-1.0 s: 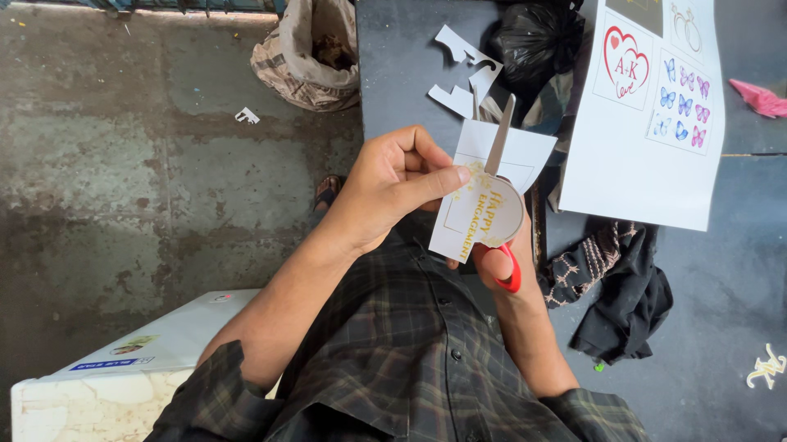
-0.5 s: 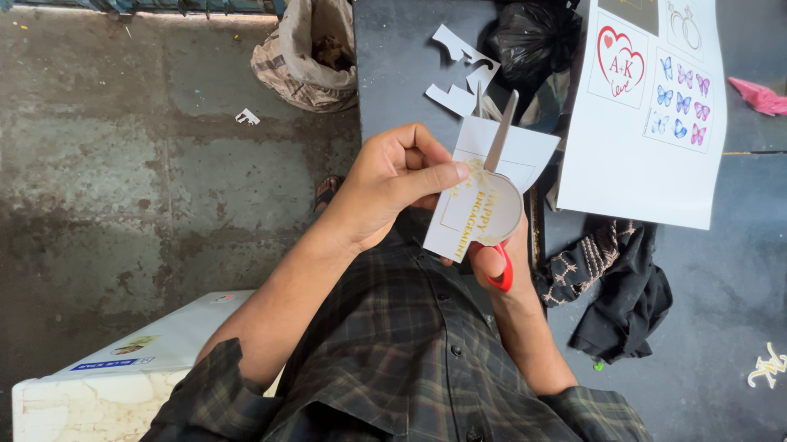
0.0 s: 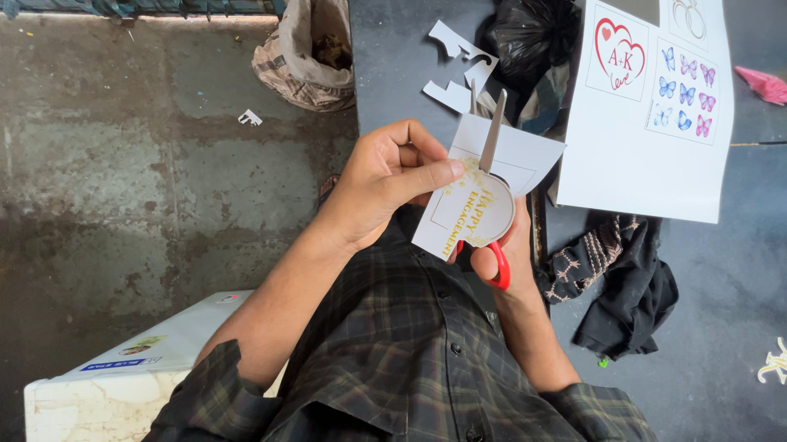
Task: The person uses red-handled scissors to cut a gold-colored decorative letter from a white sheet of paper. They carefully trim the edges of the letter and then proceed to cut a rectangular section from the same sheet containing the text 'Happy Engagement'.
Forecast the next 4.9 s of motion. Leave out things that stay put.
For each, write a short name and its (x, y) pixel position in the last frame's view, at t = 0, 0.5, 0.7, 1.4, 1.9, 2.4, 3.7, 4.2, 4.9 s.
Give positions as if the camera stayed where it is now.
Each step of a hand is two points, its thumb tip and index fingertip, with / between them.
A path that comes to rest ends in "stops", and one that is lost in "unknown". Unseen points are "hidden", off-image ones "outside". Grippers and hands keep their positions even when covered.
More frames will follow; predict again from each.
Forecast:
red-handled scissors: (484, 174) (486, 179) (485, 179) (489, 191) (477, 209) (471, 210) (484, 197) stops
white 'Happy Engagement' paper piece: (477, 187) (472, 189) (472, 189) (466, 192) (441, 199) (435, 199) (454, 166) (450, 140) (450, 142)
left hand: (452, 169)/(443, 161) (453, 168)/(445, 154) (455, 167)/(449, 152) (458, 166)/(458, 154) (449, 171)/(454, 155) (448, 178)/(448, 162) (443, 144)/(441, 104) (459, 158)/(463, 158) (464, 162)/(467, 161)
right hand: (485, 262)/(484, 162) (493, 271)/(478, 164) (491, 271)/(482, 162) (495, 272)/(475, 167) (506, 286)/(493, 145) (500, 285)/(490, 150) (495, 268)/(498, 154) (485, 260)/(498, 151) (486, 261)/(496, 152)

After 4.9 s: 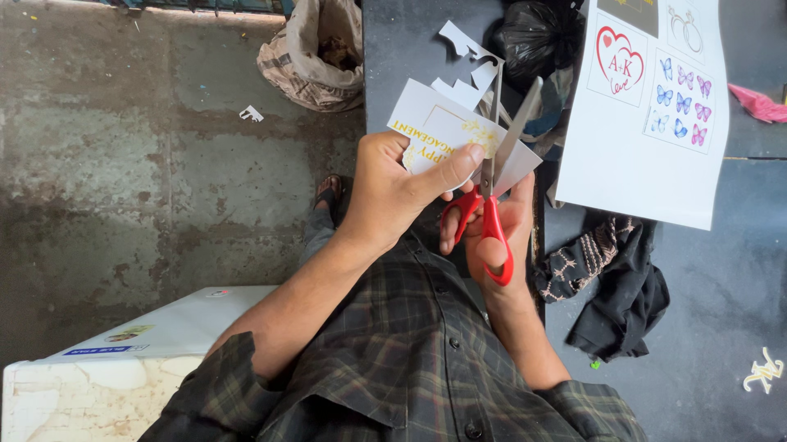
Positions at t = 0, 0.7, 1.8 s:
red-handled scissors: (487, 187) (484, 186) (463, 182)
white 'Happy Engagement' paper piece: (459, 135) (456, 139) (431, 135)
left hand: (472, 155)/(474, 155) (474, 154)/(468, 179) (447, 146)/(444, 140)
right hand: (491, 252)/(500, 150) (503, 255)/(476, 162) (477, 241)/(470, 171)

